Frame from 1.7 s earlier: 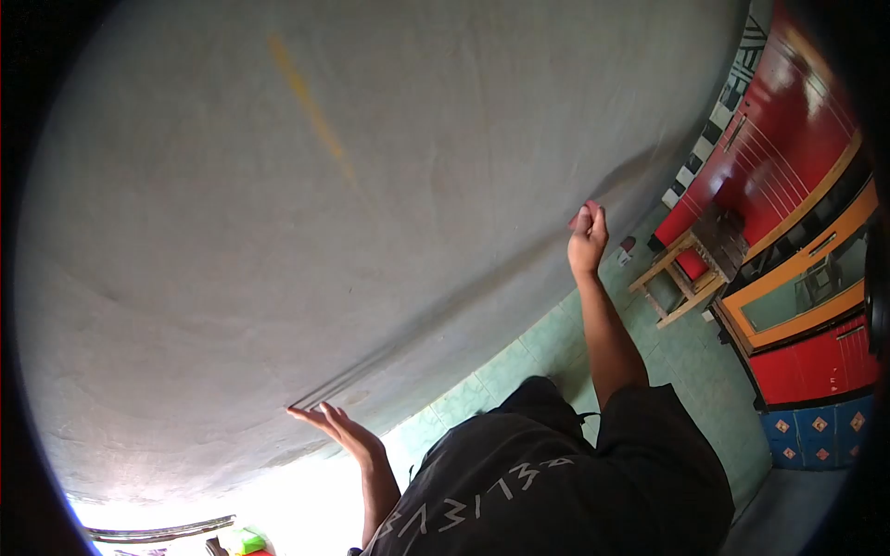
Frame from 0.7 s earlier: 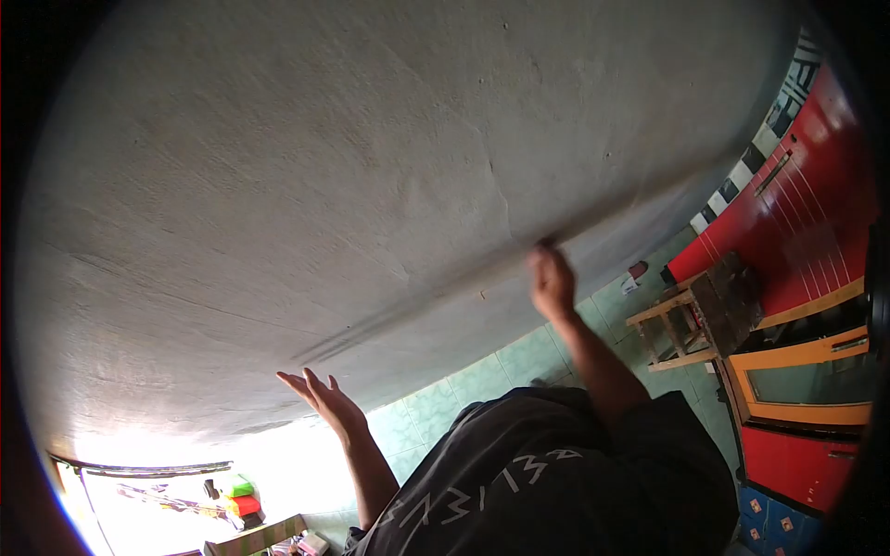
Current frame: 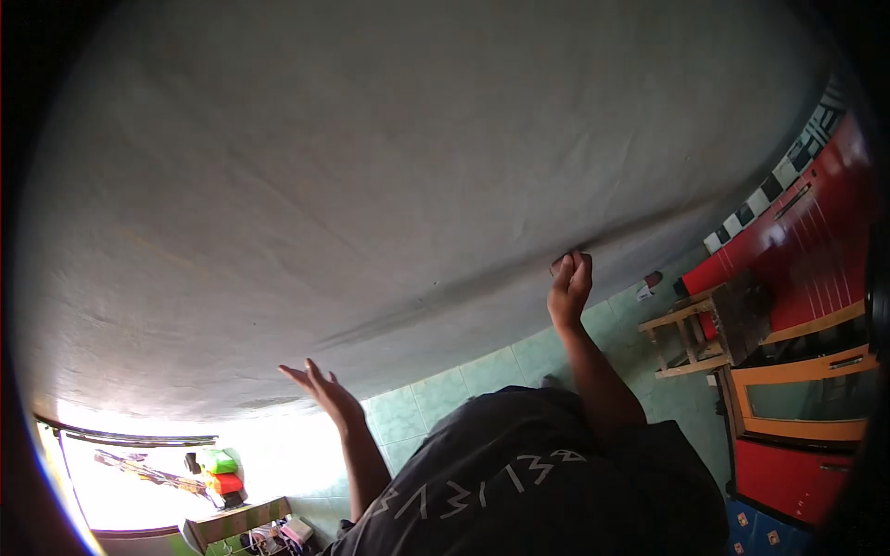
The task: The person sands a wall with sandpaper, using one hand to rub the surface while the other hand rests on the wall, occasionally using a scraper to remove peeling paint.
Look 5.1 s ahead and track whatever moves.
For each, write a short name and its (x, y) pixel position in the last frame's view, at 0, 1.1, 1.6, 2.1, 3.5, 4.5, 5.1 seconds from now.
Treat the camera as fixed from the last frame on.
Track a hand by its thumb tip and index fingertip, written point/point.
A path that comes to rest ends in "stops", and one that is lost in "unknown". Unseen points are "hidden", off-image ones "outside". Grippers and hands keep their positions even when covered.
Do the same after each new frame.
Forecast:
folded reddish-brown sandpaper: (566, 259) (533, 271) (436, 308) (318, 356) (266, 378) (213, 400) (197, 408)
right hand: (564, 258)/(563, 256) (544, 261)/(542, 261) (430, 307)/(438, 297) (311, 357)/(318, 348) (261, 376)/(266, 368) (211, 401)/(213, 396) (195, 410)/(198, 410)

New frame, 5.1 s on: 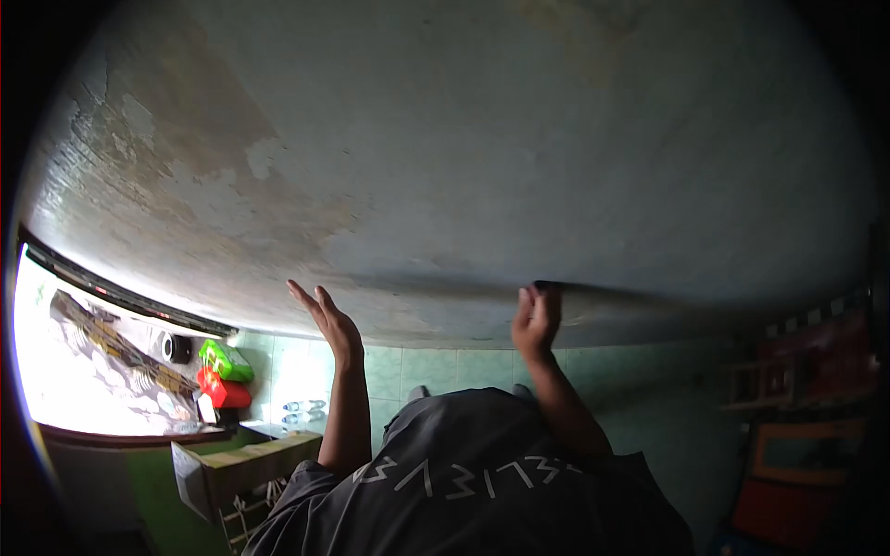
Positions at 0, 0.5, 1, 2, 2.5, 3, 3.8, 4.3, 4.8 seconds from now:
folded reddish-brown sandpaper: (538, 288) (421, 284) (395, 287) (349, 288) (563, 291) (700, 297) (674, 303) (745, 296) (781, 295)
left hand: (315, 288)/(289, 280) (258, 289)/(235, 275) unknown
right hand: (522, 291)/(527, 293) (406, 288)/(413, 295) (381, 294)/(387, 295) (344, 296)/(348, 296) (576, 286)/(574, 280) (709, 295)/(701, 290) (682, 300)/(673, 298) (751, 294)/(741, 291) (787, 293)/(779, 289)

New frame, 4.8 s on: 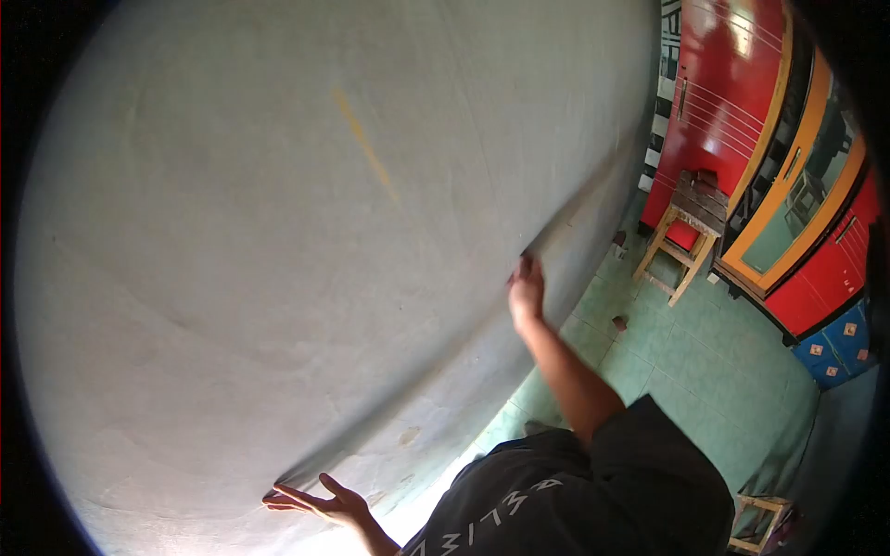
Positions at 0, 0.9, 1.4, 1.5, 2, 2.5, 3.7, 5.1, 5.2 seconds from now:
folded reddish-brown sandpaper: (520, 268) (515, 280) (411, 387) (394, 409) (318, 486) (301, 500) outside outside outside
left hand: (316, 473)/(273, 485) (350, 465)/(302, 468) (366, 520)/(321, 515) (376, 544)/(333, 541) outside outside outside outside outside
right hand: (521, 259)/(514, 262) (518, 272)/(511, 280) (404, 393)/(406, 390) (386, 417)/(391, 416) (320, 492)/(322, 489) (300, 513)/(303, 513) outside outside outside

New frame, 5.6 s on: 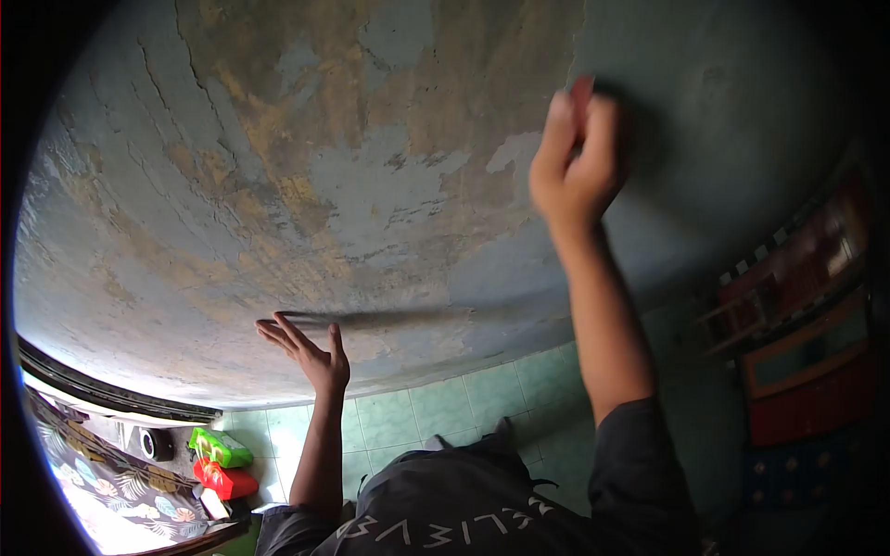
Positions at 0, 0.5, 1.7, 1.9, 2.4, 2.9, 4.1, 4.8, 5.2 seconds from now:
folded reddish-brown sandpaper: (581, 100) (574, 133) (684, 134) (755, 59) (700, 78) (681, 130) hidden hidden hidden
left hand: (334, 323)/(272, 312) (331, 322)/(273, 312) (544, 160)/(490, 93) (544, 172)/(496, 115) (542, 174)/(503, 118) (519, 182)/(484, 119) (248, 109)/(209, 27) (210, 169)/(170, 106) (193, 189)/(153, 131)
right hand: (551, 101)/(559, 117) (544, 139)/(568, 169) (684, 146)/(699, 154) (747, 70)/(748, 75) (707, 111)/(707, 111) (691, 125)/(693, 125) unknown

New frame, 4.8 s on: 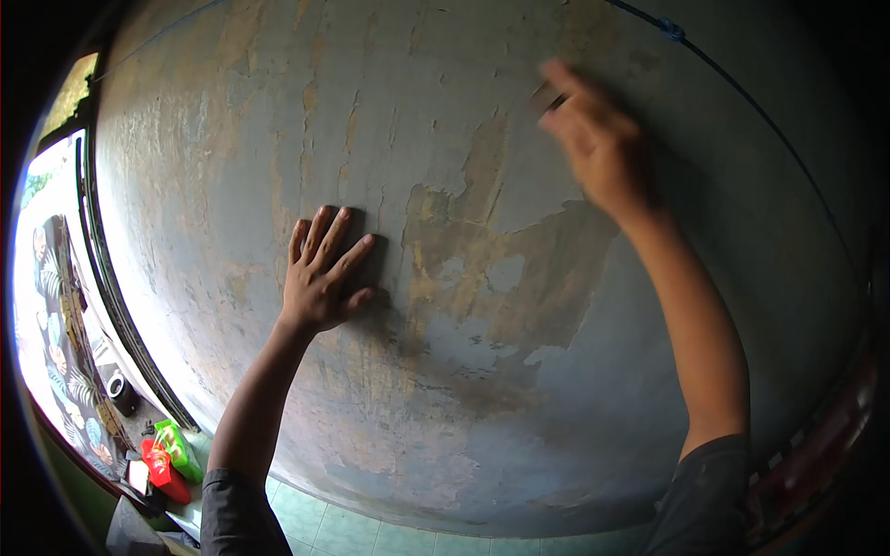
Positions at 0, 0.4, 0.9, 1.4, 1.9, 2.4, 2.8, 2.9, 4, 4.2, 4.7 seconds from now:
folded reddish-brown sandpaper: (552, 97) (505, 120) (543, 117) (587, 286) (735, 282) (725, 323) (756, 283) (769, 269) (736, 239) (723, 236) (714, 269)
left hand: (374, 285)/(371, 234) (357, 287)/(351, 236) (356, 287)/(350, 235) (397, 321)/(386, 268) (533, 364)/(565, 322) (617, 367)/(644, 332) (655, 324)/(684, 278) (658, 319)/(686, 272) (628, 295)/(627, 232) (625, 299)/(624, 235) (601, 298)/(609, 243)
right hand: (553, 120)/(554, 124) (499, 150)/(500, 154) (547, 136)/(543, 126) (587, 311)/(596, 319) (728, 289)/(730, 297) (726, 340)/(726, 342) (748, 306)/(749, 309) (761, 286)/(762, 289) (733, 256)/(734, 250) (726, 258)/(729, 252) (710, 292)/(714, 296)

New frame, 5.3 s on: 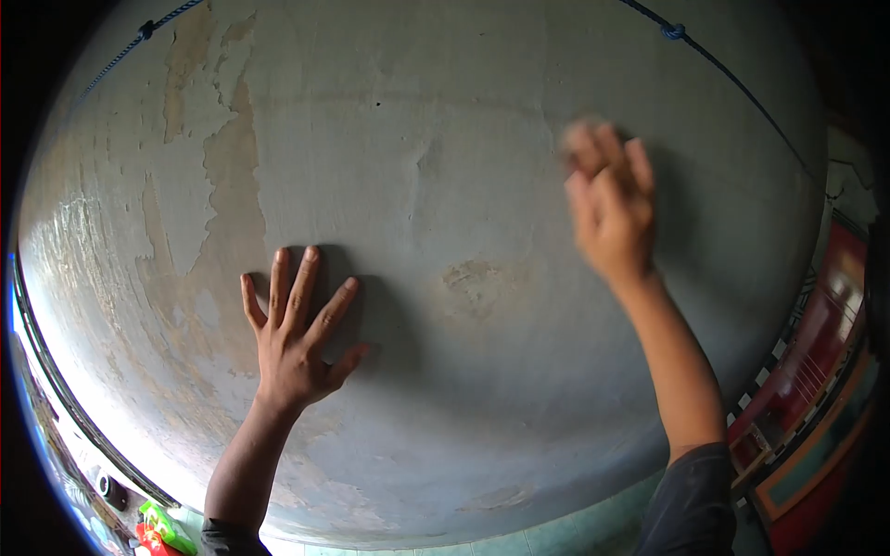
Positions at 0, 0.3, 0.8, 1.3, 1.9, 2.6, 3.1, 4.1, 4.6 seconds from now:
folded reddish-brown sandpaper: (580, 146) (602, 168) (616, 178) (660, 224) (715, 179) (700, 229) (735, 211) (766, 306) (772, 294)
left hand: (367, 342)/(351, 279) (397, 351)/(406, 291) (420, 356)/(445, 295) (551, 333)/(579, 274) (561, 332)/(589, 274) (572, 351)/(605, 295) (584, 367)/(601, 328) (635, 371)/(642, 341) (701, 350)/(702, 316)
right hand: (581, 175)/(578, 164) (596, 199)/(600, 199) (622, 205)/(628, 211) (666, 250)/(665, 248) (709, 204)/(711, 207) (707, 243)/(705, 238) (732, 228)/(731, 218) (755, 310)/(758, 301) (768, 301)/(771, 295)

